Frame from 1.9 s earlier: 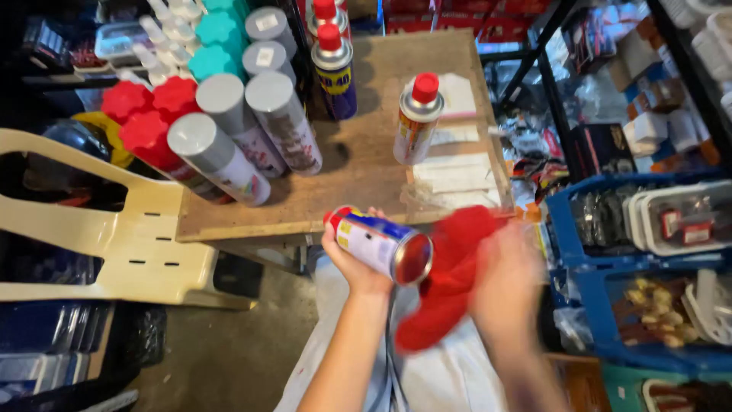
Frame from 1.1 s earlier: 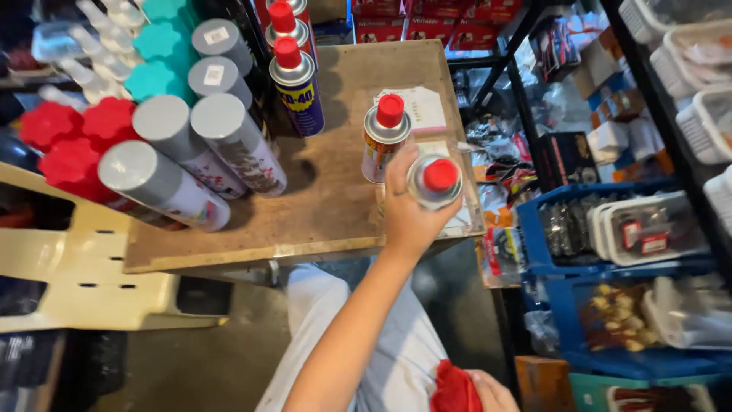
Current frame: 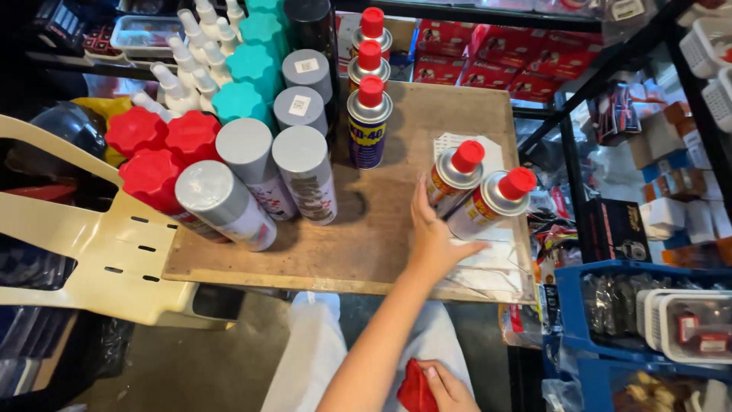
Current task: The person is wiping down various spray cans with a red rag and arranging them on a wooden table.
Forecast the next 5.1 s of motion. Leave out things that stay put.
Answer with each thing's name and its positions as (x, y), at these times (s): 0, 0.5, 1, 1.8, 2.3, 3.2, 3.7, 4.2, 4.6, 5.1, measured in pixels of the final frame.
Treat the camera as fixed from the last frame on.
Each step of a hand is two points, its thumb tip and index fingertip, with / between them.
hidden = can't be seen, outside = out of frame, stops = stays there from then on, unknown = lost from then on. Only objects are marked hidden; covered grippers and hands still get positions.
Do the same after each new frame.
red rag: (416, 389) (423, 387) (463, 396) (467, 348) (443, 324) (427, 317) (427, 311) (424, 329) (425, 320) (428, 321)
WD-40 can with red cap: (367, 126) (372, 122) (388, 181) (405, 274) (407, 270) (409, 267) (410, 265) (411, 266) (413, 263) (404, 267)
left hand: (488, 248)/(420, 179) (397, 155)/(349, 132) (403, 197)/(369, 171) (399, 279)/(381, 252) (405, 276)/(380, 249) (416, 305)/(390, 239) (422, 290)/(396, 206) (419, 264)/(401, 242) (423, 263)/(401, 240) (424, 285)/(397, 245)
right hand: (429, 369)/(413, 368) (366, 392)/(370, 373) (385, 390)/(377, 380) (494, 329)/(479, 324) (471, 300)/(465, 280) (441, 272)/(435, 260) (441, 271)/(438, 253) (432, 301)/(428, 290) (436, 291)/(435, 280) (435, 291)/(431, 273)

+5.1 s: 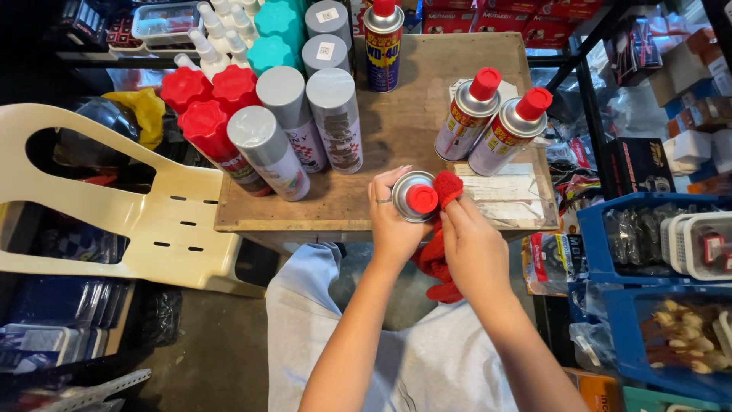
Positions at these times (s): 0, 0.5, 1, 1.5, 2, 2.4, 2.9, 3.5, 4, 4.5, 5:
WD-40 can with red cap: (414, 197) (416, 201) (417, 201) (418, 201) (423, 191) (424, 193) (428, 199) (416, 171) (419, 187) (429, 187) (416, 185)
left hand: (434, 213)/(406, 175) (431, 223)/(416, 178) (434, 220)/(415, 179) (431, 223)/(414, 178) (429, 216)/(416, 169) (433, 220)/(416, 170) (435, 229)/(424, 175) (433, 198)/(410, 155) (430, 217)/(421, 165) (445, 214)/(419, 165) (440, 196)/(408, 156)
right hand: (444, 214)/(440, 200) (447, 208)/(441, 200) (445, 209)/(459, 203) (459, 195)/(464, 191) (441, 220)/(446, 207) (448, 219)/(448, 208) (461, 206)/(449, 188) (450, 199)/(441, 184) (455, 188)/(435, 170) (463, 189)/(443, 166) (441, 201)/(441, 172)

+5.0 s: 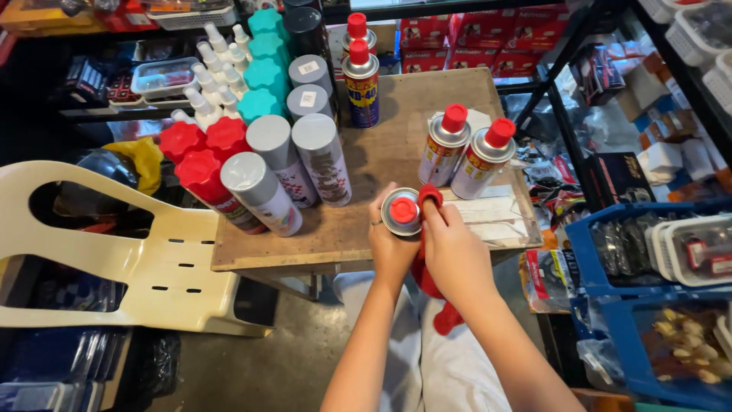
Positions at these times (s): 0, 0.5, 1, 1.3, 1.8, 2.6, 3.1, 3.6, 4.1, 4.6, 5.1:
red rag: (428, 263) (439, 260) (451, 252) (446, 249) (446, 249) (448, 257) (485, 260) (485, 270) (453, 298) (446, 281) (453, 282)
WD-40 can with red cap: (401, 213) (415, 205) (416, 205) (416, 208) (416, 208) (421, 200) (427, 236) (432, 239) (435, 234) (428, 230) (426, 232)
left hand: (426, 222)/(392, 187) (432, 216)/(402, 186) (430, 227)/(404, 182) (420, 239)/(394, 205) (423, 235)/(393, 207) (437, 226)/(409, 184) (443, 253)/(429, 210) (450, 250)/(419, 214) (441, 234)/(409, 217) (427, 230)/(403, 218) (424, 228)/(402, 219)
right hand: (426, 227)/(424, 200) (436, 220)/(437, 190) (441, 216)/(440, 190) (440, 216)/(440, 188) (439, 217)/(440, 189) (442, 216)/(444, 191) (448, 238)/(443, 216) (485, 240)/(488, 210) (451, 279)/(462, 249) (451, 260)/(459, 230) (444, 245)/(473, 224)

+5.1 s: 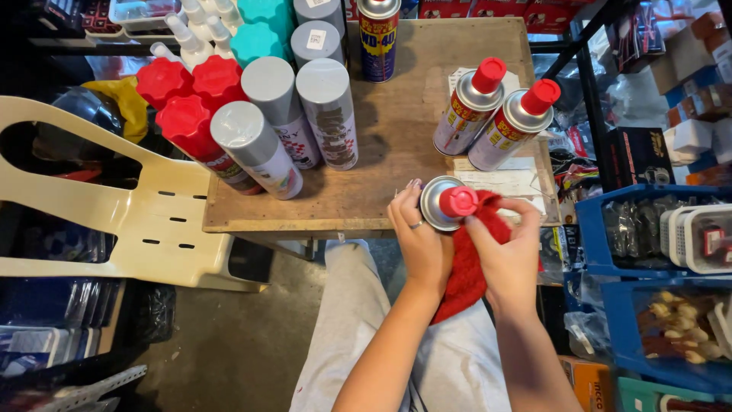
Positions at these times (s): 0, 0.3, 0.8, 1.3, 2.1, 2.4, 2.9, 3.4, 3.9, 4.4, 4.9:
red rag: (469, 261) (470, 264) (456, 257) (467, 252) (478, 244) (477, 259) (507, 257) (459, 220) (539, 211) (481, 276) (486, 277)
WD-40 can with red cap: (445, 204) (446, 204) (437, 197) (442, 201) (442, 192) (455, 203) (463, 228) (467, 243) (463, 212) (468, 207) (467, 214)
left hand: (442, 199)/(419, 188) (445, 201)/(419, 188) (452, 200)/(412, 183) (448, 199)/(417, 188) (444, 188)/(416, 183) (456, 200)/(436, 182) (478, 238)/(464, 198) (459, 259)/(489, 200) (464, 239)/(473, 190) (477, 227)/(455, 184) (474, 237)/(461, 188)
right hand: (464, 220)/(498, 199) (467, 212)/(483, 204) (454, 229)/(462, 227) (474, 208)/(483, 211) (464, 184)/(475, 177) (480, 211)/(491, 204) (496, 230)/(501, 216) (477, 225)/(479, 230) (553, 173)/(566, 174) (498, 238)/(510, 239) (495, 227)/(507, 224)

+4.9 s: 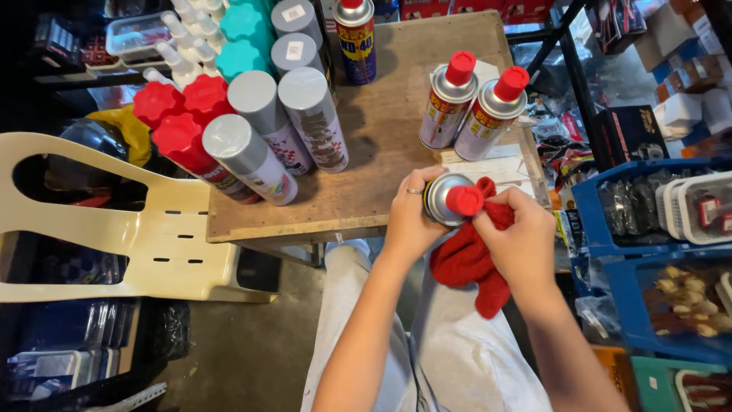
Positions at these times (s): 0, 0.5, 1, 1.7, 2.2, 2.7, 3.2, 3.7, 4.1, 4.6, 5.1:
red rag: (471, 256) (464, 201) (457, 211) (592, 272) (468, 282) (481, 265) (442, 243) (464, 242) (489, 233) (486, 234) (469, 244)
WD-40 can with red cap: (450, 199) (460, 226) (477, 233) (467, 207) (461, 211) (444, 210) (441, 206) (445, 204) (452, 212) (460, 231) (452, 230)
left hand: (459, 221)/(441, 175) (456, 252)/(493, 187) (453, 246)/(479, 197) (469, 231)/(466, 180) (449, 224)/(447, 196) (463, 223)/(431, 186) (459, 215)/(429, 186) (461, 231)/(439, 180) (463, 247)/(457, 184) (464, 253)/(461, 197) (459, 247)/(462, 194)
right hand: (476, 209)/(487, 205) (478, 211)/(475, 213) (464, 217)/(474, 218) (659, 245)/(665, 258) (487, 239)/(495, 247) (512, 245)/(516, 235) (451, 239)/(448, 235) (496, 219)/(473, 227) (512, 200)/(489, 214) (467, 202)/(456, 220) (441, 222)/(454, 231)

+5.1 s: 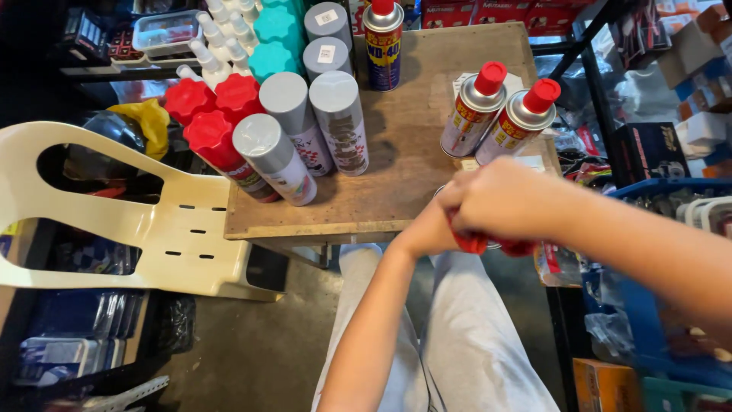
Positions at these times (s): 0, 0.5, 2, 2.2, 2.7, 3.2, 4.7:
red rag: (492, 243) (535, 209) (525, 207) (527, 202) (526, 199) (526, 210) (456, 204)
WD-40 can with red cap: (471, 229) (461, 199) (502, 129) stops
WD-40 can with red cap: (383, 47) (383, 47) (383, 47) (383, 47) (396, 28) (429, 136) (439, 175)
left hand: (480, 246)/(485, 192) (471, 227)/(472, 175) (493, 162)/(442, 96) (406, 95)/(372, 68) (425, 37)/(383, 19) (444, 139)/(417, 113) (428, 165)/(433, 171)
right hand: (464, 219)/(476, 229) (549, 172)/(526, 162) (548, 168)/(575, 161) (550, 166)/(575, 157) (552, 162)/(576, 153) (555, 170)/(578, 162) (454, 205)/(483, 163)

